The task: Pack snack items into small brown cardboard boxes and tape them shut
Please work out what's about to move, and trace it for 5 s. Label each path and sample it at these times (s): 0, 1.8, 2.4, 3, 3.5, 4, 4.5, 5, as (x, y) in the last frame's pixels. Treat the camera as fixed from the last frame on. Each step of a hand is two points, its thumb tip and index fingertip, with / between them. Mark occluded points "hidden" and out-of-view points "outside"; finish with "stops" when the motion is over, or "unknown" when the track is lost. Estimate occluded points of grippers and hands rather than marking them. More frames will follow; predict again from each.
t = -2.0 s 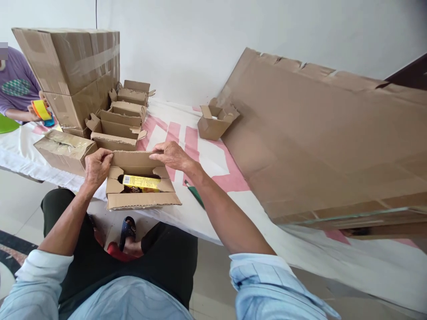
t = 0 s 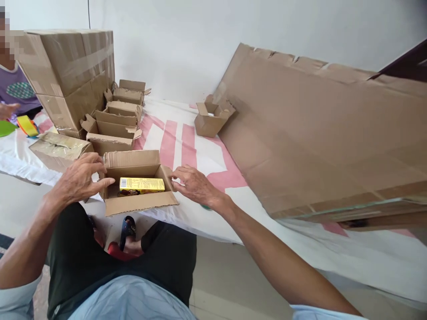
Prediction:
small open cardboard box: (137, 182) (139, 192) stops
yellow snack box: (142, 184) (137, 158) (130, 138) (124, 134) (127, 136) (126, 137) (126, 129) (127, 134)
left hand: (112, 180)/(105, 178) (123, 153)/(116, 128) (124, 157)/(113, 146) (126, 151)/(118, 145) (128, 151)/(121, 147) (127, 154)/(120, 149) (124, 152)/(119, 149) unknown
right hand: (174, 179)/(169, 182) (152, 149)/(149, 139) (137, 140)/(134, 129) (130, 136)/(132, 124) (134, 139)/(135, 127) (131, 141)/(134, 128) (137, 131)/(137, 122) (134, 134)/(134, 126)

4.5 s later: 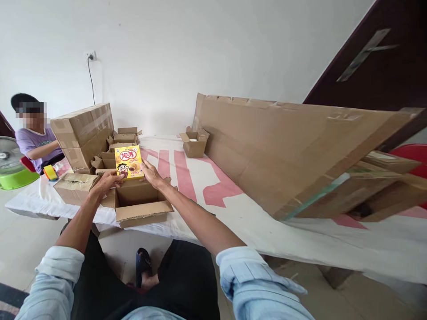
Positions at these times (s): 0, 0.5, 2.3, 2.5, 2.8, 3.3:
yellow snack box: (129, 162) (130, 166) (108, 160) (123, 164) (145, 162) (167, 170)

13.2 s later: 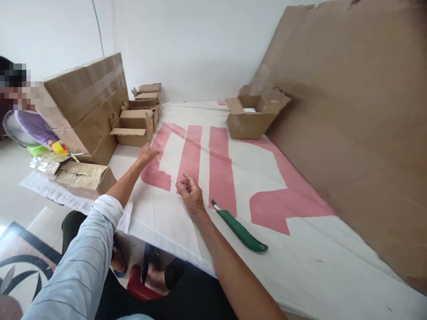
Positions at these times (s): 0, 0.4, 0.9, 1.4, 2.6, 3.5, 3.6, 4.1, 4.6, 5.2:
small taped cardboard box: (85, 179) (85, 179) (94, 193) (139, 215) (142, 225) (141, 225) (141, 225) (133, 225) (132, 232) (134, 234)
green utility knife: (240, 228) (240, 228) (240, 228) (240, 228) (240, 228) (240, 228) (240, 228) (240, 228) (224, 218) (151, 240)
left hand: (164, 151)/(159, 149) (115, 190)/(122, 159) (105, 200)/(111, 169) (149, 201)/(150, 175) (115, 213)/(120, 202) (116, 208)/(116, 204) (117, 210)/(117, 204) (113, 218)/(117, 204) (111, 229)/(118, 209) (112, 232)/(118, 212)
right hand: (177, 183)/(179, 174) (177, 185)/(179, 177) (173, 187)/(177, 179) (184, 199)/(185, 190) unknown

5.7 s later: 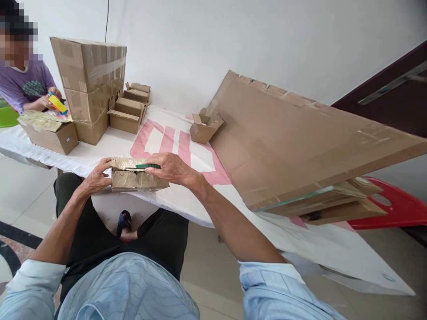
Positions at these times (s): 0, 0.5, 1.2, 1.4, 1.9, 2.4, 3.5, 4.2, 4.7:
small taped cardboard box: (138, 175) (138, 175) (144, 174) (148, 175) (144, 173) (144, 176) (144, 176) (145, 176) (143, 171)
green utility knife: (148, 166) (144, 167) (166, 163) (173, 164) (201, 158) (184, 183) (175, 161) (186, 183) (199, 190)
left hand: (118, 181)/(122, 169) (118, 180)/(122, 168) (119, 175)/(125, 166) (122, 174)/(129, 164) (120, 173)/(128, 165) (122, 174)/(130, 166) (122, 176)/(130, 161) (121, 175)/(128, 155) (125, 160)/(129, 153)
right hand: (145, 170)/(141, 169) (140, 170)/(143, 170) (166, 165)/(167, 163) (173, 165)/(176, 164) (196, 159)/(200, 161) (185, 186)/(184, 183) (170, 162)/(172, 165) (185, 185)/(184, 182) (164, 166)/(163, 160)

